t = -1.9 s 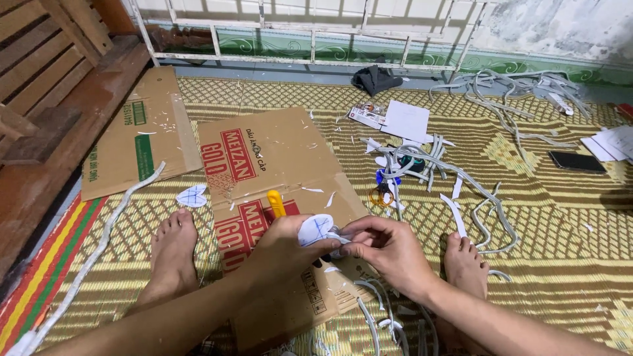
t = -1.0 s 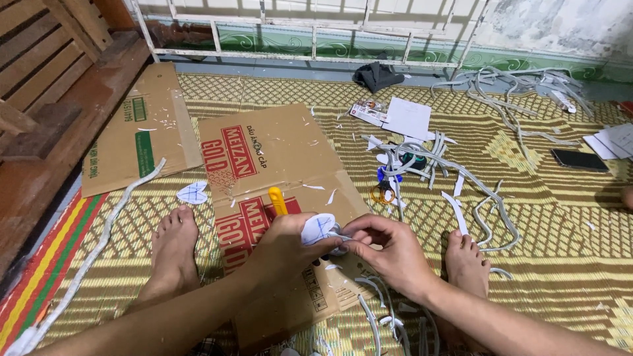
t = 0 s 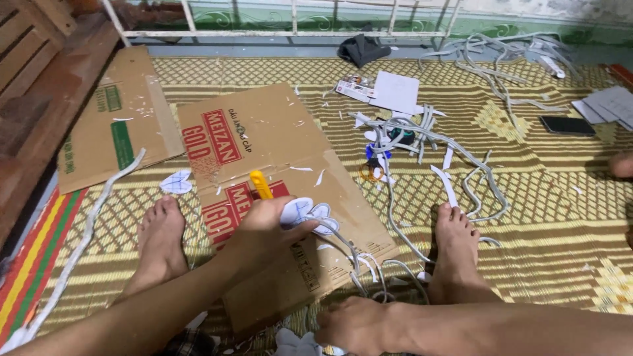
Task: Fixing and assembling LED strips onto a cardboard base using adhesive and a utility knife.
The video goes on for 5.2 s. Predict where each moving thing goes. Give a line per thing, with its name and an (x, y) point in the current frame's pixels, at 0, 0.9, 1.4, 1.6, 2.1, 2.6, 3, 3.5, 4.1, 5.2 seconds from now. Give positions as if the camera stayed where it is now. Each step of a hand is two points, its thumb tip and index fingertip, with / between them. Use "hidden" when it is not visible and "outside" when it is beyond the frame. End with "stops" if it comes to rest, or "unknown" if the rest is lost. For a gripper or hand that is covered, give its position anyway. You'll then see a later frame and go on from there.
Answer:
small glue bottle with orange tip: (336, 350) (347, 332) (340, 265) (341, 214) (352, 180) (345, 185) stops
right hand: (345, 348)/(329, 342) (357, 332)/(342, 333) (348, 260)/(354, 262) (350, 203)/(337, 199) (368, 172)/(366, 157) (357, 180)/(359, 165) (358, 182)/(359, 168) (355, 183)/(355, 170) (354, 187)/(356, 174) (349, 187)/(351, 174)

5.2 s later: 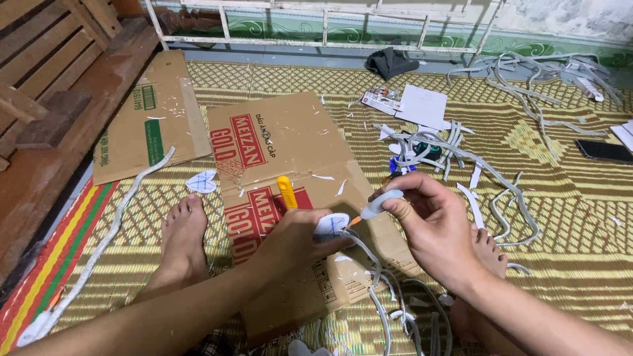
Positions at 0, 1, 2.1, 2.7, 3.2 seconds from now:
white heart-shaped cutout with grey LED strip attached: (331, 224) (331, 225) (330, 223) (320, 216) (317, 215)
small glue bottle with orange tip: (380, 205) (381, 202) (390, 193) (380, 354) (353, 349)
left hand: (352, 245)/(343, 227) (352, 245)/(344, 231) (350, 242)/(342, 236) (330, 232)/(333, 223) (324, 224)/(330, 217)
right hand: (380, 202)/(382, 189) (383, 202)/(385, 189) (394, 185)/(394, 173) (375, 355)/(366, 350) (359, 239)/(356, 237)

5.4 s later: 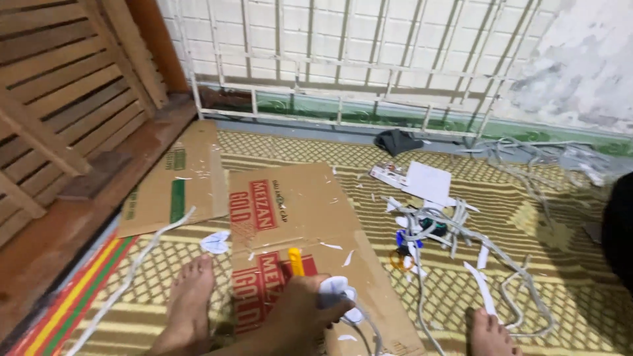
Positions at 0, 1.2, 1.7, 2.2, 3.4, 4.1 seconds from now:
white heart-shaped cutout with grey LED strip attached: (336, 292) (365, 296) (354, 299) stops
left hand: (347, 309)/(345, 306) (380, 314)/(369, 308) (368, 318)/(363, 314) (369, 319)/(363, 317) (367, 320)/(364, 312) (364, 319)/(362, 311)

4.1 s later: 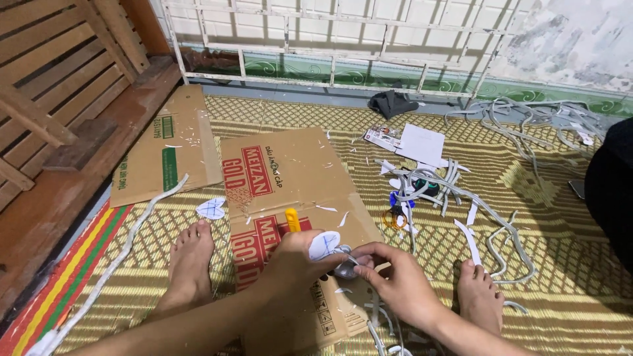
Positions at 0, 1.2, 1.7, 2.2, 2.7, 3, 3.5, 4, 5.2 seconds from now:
white heart-shaped cutout with grey LED strip attached: (327, 248) (323, 256) (324, 253) (327, 254) (330, 256) (330, 256) (329, 256) (329, 254) (336, 259)
left hand: (339, 263)/(337, 257) (338, 273)/(341, 256) (334, 262)/(335, 244) (339, 255)/(336, 237) (340, 249)/(335, 236) (341, 248)/(334, 238) (339, 248)/(328, 236) (341, 244)/(328, 233) (353, 267)/(340, 231)
right hand: (358, 274)/(352, 259) (357, 281)/(350, 270) (352, 282)/(345, 270) (355, 275)/(350, 268) (358, 269)/(348, 264) (357, 268)/(346, 265) (355, 267)/(345, 268) (356, 263)/(346, 264) (356, 269)/(355, 257)

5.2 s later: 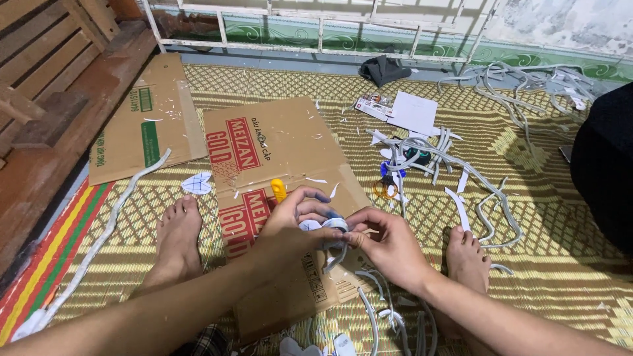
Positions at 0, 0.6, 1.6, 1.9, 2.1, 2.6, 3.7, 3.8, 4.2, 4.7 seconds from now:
white heart-shaped cutout with grey LED strip attached: (324, 228) (326, 227) (327, 234) (326, 233) (329, 233) (335, 238) stops
small glue bottle with orange tip: (343, 345) (343, 345) (343, 345) (343, 345) (343, 345) (345, 344) (373, 195) (373, 196) (372, 198) (368, 203)
left hand: (342, 235)/(328, 200) (342, 230)/(328, 195) (346, 236)/(324, 206) (344, 242)/(323, 208) (340, 247)/(325, 210) (347, 258)/(333, 218) (344, 251)/(329, 210) stops
right hand: (345, 238)/(344, 226) (342, 237)/(344, 224) (340, 250)/(346, 229) (348, 283)/(346, 252) (351, 333)/(356, 318) (359, 351)/(342, 331) (388, 195)/(388, 176) (389, 195)/(389, 176) (386, 197)/(386, 181) (382, 202)/(381, 185)

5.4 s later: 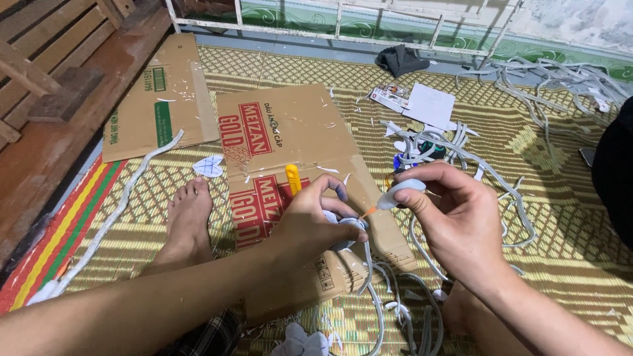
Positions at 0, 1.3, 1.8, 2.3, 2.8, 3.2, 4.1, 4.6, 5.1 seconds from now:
white heart-shaped cutout with grey LED strip attached: (344, 228) (341, 230) (343, 232) (343, 232) (344, 232) (343, 229) (335, 223) stops
small glue bottle with orange tip: (400, 194) (401, 196) (399, 198) (399, 199) (399, 201) (408, 191) (369, 333) (356, 250) (395, 179)
left hand: (360, 242)/(344, 198) (358, 236)/(340, 196) (360, 240)/(344, 198) (359, 238)/(344, 198) (359, 240)/(344, 198) (357, 235)/(342, 196) (349, 230)/(334, 191) (346, 223)/(329, 190) (351, 227)/(333, 195)
right hand: (399, 197)/(398, 179) (400, 197)/(399, 183) (397, 200)/(397, 185) (396, 200)/(396, 188) (396, 203)/(396, 193) (408, 189)/(408, 173) (376, 327)/(361, 326) (373, 248)/(361, 241) (401, 199)/(395, 183)

